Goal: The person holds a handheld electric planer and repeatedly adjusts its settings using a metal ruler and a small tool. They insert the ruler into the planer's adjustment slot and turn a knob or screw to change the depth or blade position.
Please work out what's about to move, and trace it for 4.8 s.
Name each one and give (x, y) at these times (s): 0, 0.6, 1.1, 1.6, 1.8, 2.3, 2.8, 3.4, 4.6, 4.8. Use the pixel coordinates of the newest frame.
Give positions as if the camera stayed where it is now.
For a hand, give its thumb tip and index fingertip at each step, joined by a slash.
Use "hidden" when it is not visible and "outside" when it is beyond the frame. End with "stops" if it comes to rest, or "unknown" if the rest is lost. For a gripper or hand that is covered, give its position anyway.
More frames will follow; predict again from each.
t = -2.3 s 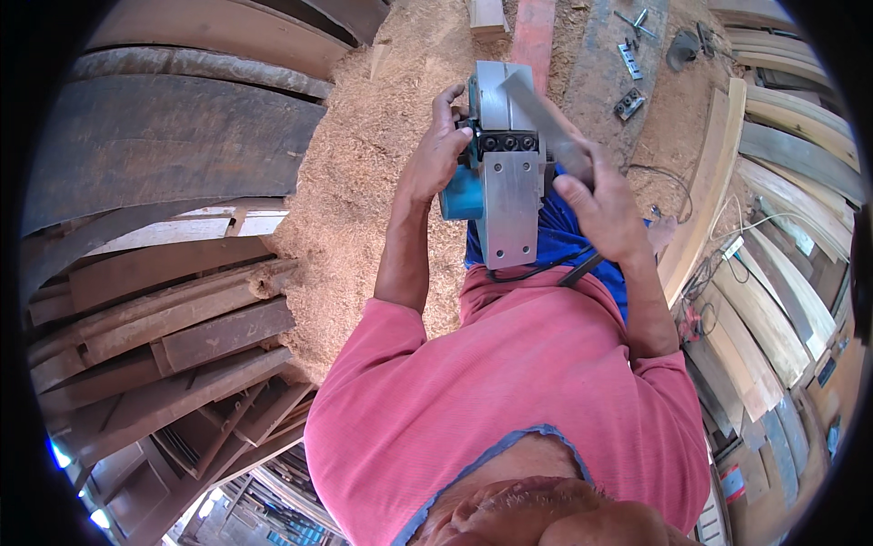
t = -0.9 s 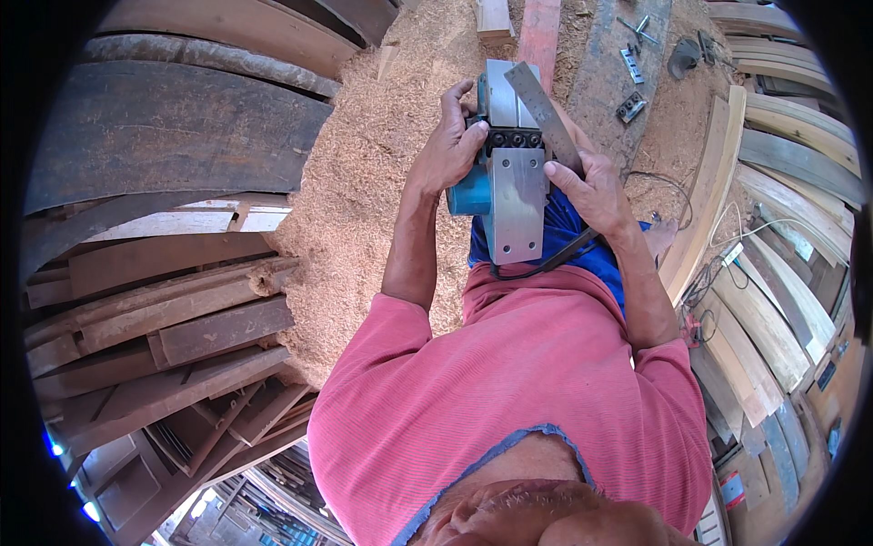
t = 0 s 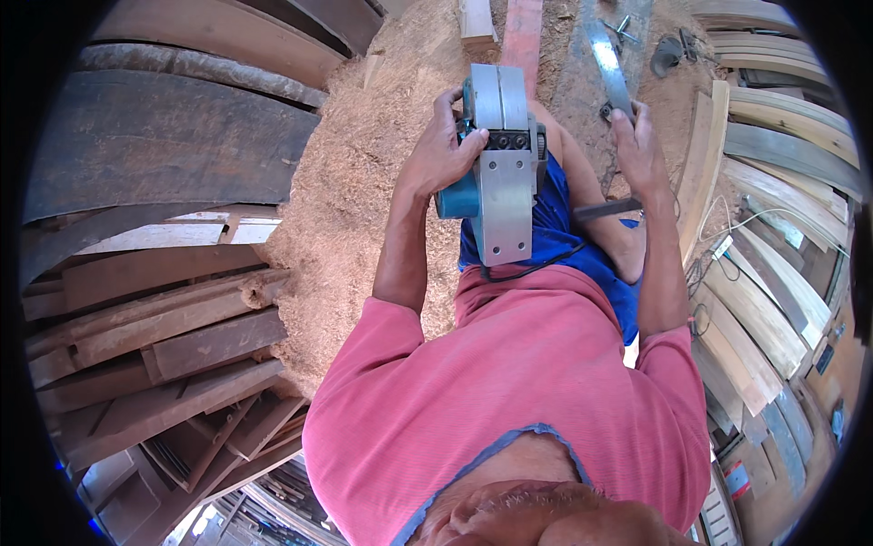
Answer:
metal try square ruler with black handle: (622, 112) (591, 77) (580, 86) stops
small T-handle socket wrench: (621, 31) (621, 31) (621, 31) (639, 35) (646, 36) (559, 144) (549, 149) (556, 141) (544, 142) (535, 139)
right hand: (612, 105)/(619, 101) (583, 80)/(592, 77) (612, 47)/(614, 40) (620, 26)/(628, 30) (637, 32)/(637, 41) (560, 156)/(553, 128) (550, 161)/(538, 136) (559, 152)/(549, 128) (542, 143)/(540, 134) (549, 150)/(538, 130)

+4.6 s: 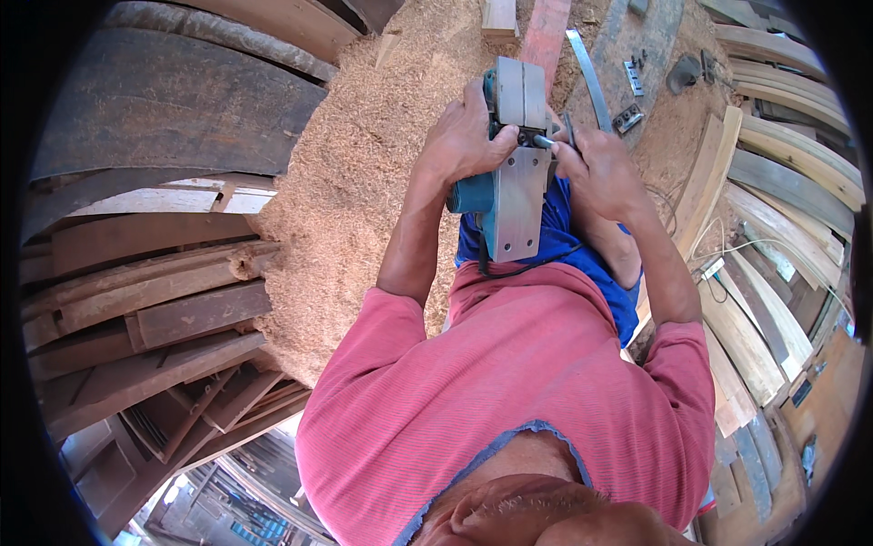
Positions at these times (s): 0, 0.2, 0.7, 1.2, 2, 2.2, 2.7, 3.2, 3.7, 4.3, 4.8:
small T-handle socket wrench: (557, 146) (548, 142) (553, 142) (544, 147) (531, 152) (537, 147) (524, 133) (539, 142) (535, 147) (528, 149) (528, 148)
left hand: (511, 131)/(475, 80) (510, 131)/(476, 82) (512, 130)/(477, 83) (514, 133)/(478, 86) (479, 127)/(475, 88) (466, 136)/(481, 112) (471, 134)/(487, 120) stops
right hand: (555, 148)/(553, 137) (561, 155)/(553, 134) (555, 151)/(551, 140) (545, 156)/(545, 145) (542, 164)/(531, 142) (550, 153)/(538, 133) (531, 165)/(508, 133) (541, 163)/(534, 124) (540, 168)/(532, 132) stops

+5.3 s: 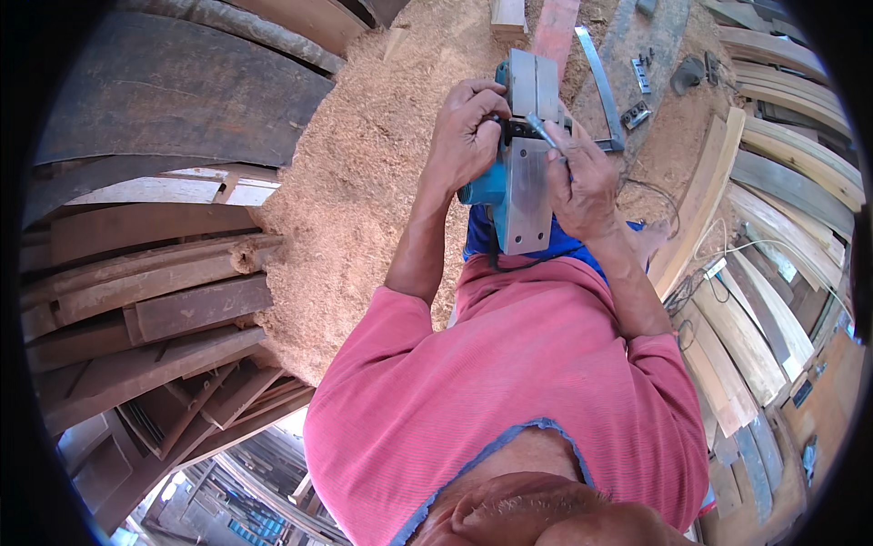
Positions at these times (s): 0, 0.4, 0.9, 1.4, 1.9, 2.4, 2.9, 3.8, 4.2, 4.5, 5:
small T-handle socket wrench: (546, 135) (540, 138) (547, 136) (550, 137) (551, 137) (548, 146) (550, 142) (557, 141) (556, 135) (563, 133) (559, 142)
left hand: (489, 124)/(503, 114) (486, 124)/(503, 113) (484, 125)/(503, 114) (507, 123)/(489, 83) (512, 122)/(493, 82) (514, 125)/(495, 86) (516, 124)/(495, 84) (519, 128)/(499, 81) stops
right hand: (557, 152)/(546, 121) (556, 155)/(546, 121) (563, 155)/(554, 125) (567, 155)/(552, 126) (555, 136)/(546, 127) (564, 153)/(541, 130) (566, 150)/(551, 127) (571, 146)/(555, 122) (562, 145)/(560, 129) (572, 143)/(566, 126) (575, 149)/(558, 124)

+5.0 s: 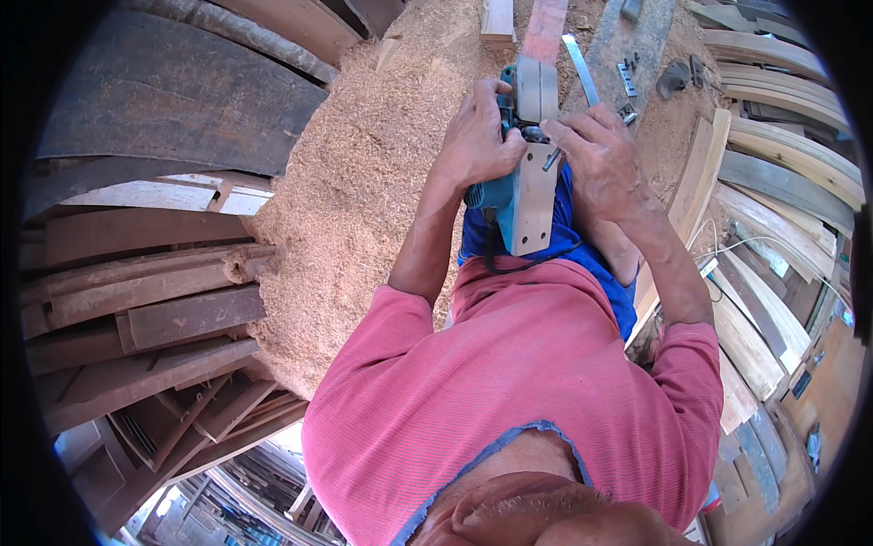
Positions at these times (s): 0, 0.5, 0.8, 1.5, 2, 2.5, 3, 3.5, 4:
teal electric planer with metal sole: (528, 154) (529, 154) (529, 154) (529, 154) (513, 155) (503, 160) stops
small T-handle socket wrench: (550, 142) (550, 140) (549, 141) (554, 138) (619, 140) (617, 98) (611, 83) (612, 93) (617, 81)
left hand: (512, 132)/(496, 87) (514, 134)/(496, 89) (514, 135)/(498, 90) (513, 136)/(496, 89) (492, 125)/(474, 91) (482, 133)/(465, 91) (478, 128)/(458, 95) (484, 130)/(462, 99) (489, 127)/(465, 97)
right hand: (565, 148)/(548, 125) (555, 149)/(553, 136) (564, 151)/(550, 126) (566, 133)/(560, 129) (613, 148)/(610, 138) (617, 116)/(612, 109) (590, 99)/(598, 96) (622, 108)/(624, 100) (614, 94)/(613, 87)

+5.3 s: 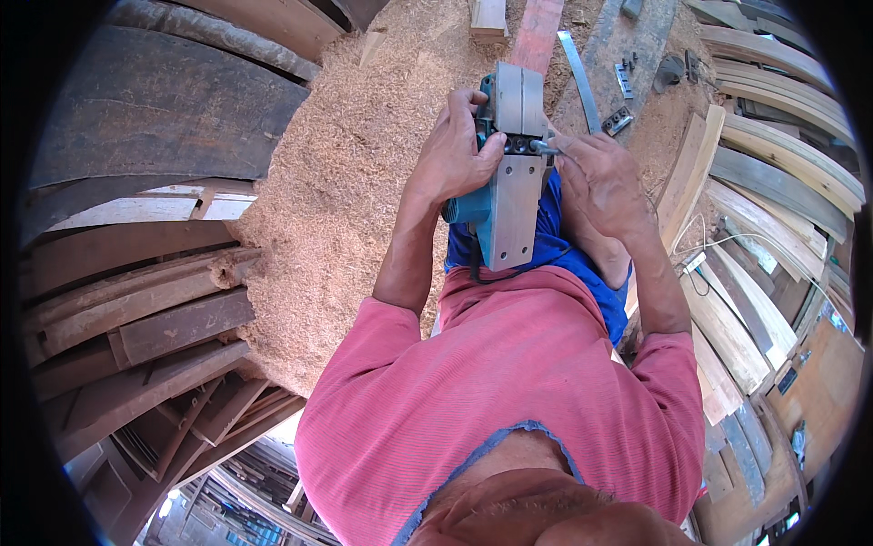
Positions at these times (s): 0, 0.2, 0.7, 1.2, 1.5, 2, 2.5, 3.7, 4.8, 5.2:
metal try square ruler with black handle: (587, 96) (587, 96) (587, 96) (584, 88) (595, 88) (610, 207) (595, 214) (621, 211) (599, 212) (657, 212)
small T-handle socket wrench: (548, 149) (560, 147) (609, 80) stops
left hand: (498, 137)/(471, 95) (495, 137)/(469, 95) (479, 139)/(459, 99) (478, 139)/(461, 98) (475, 139)/(458, 97) (483, 131)/(461, 94) (494, 128)/(470, 96) (485, 134)/(461, 96) (486, 125)/(469, 95) (481, 130)/(463, 93)
right hand: (563, 157)/(558, 140) (568, 148)/(560, 142) (610, 93)/(606, 85) (573, 94)/(594, 92) (590, 87)/(589, 84) (614, 224)/(604, 184) (600, 234)/(595, 193) (612, 211)/(630, 184) (602, 230)/(595, 193) (644, 212)/(651, 175)

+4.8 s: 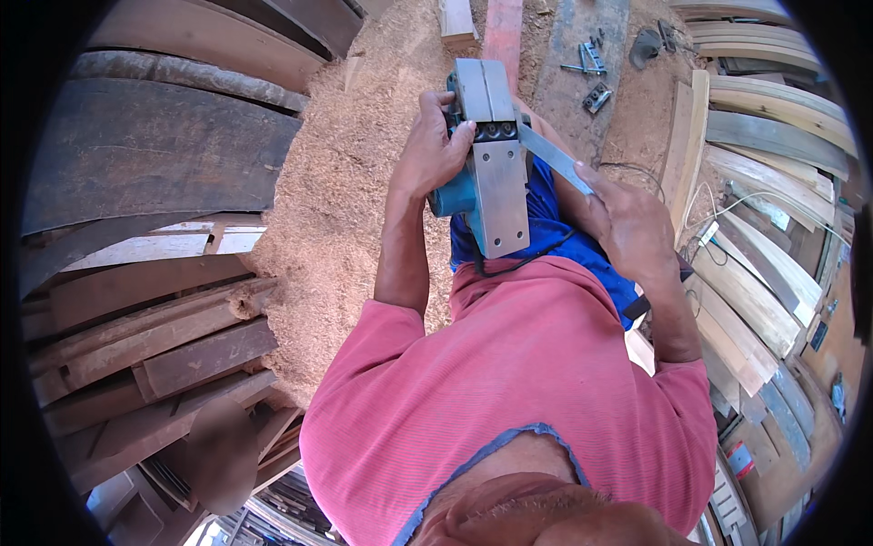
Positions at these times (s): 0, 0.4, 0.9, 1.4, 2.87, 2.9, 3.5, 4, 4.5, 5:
metal try square ruler with black handle: (584, 180) (643, 171) (592, 200) (595, 202) (537, 159) stops
left hand: (466, 122)/(445, 97) (462, 129)/(440, 97) (464, 127)/(441, 102) (460, 133)/(439, 96) (445, 149)/(467, 127) (447, 149)/(467, 127) (460, 146)/(485, 129) (457, 140)/(481, 121) (450, 136)/(476, 116) (451, 136)/(476, 115)
right hand: (594, 202)/(580, 166) (635, 178)/(634, 139) (589, 239)/(584, 219) (580, 274)/(585, 252) (594, 251)/(588, 238) (592, 250)/(586, 237) (581, 246)/(575, 236) (580, 251)/(574, 240) (586, 246)/(582, 236) (582, 246)/(575, 236)

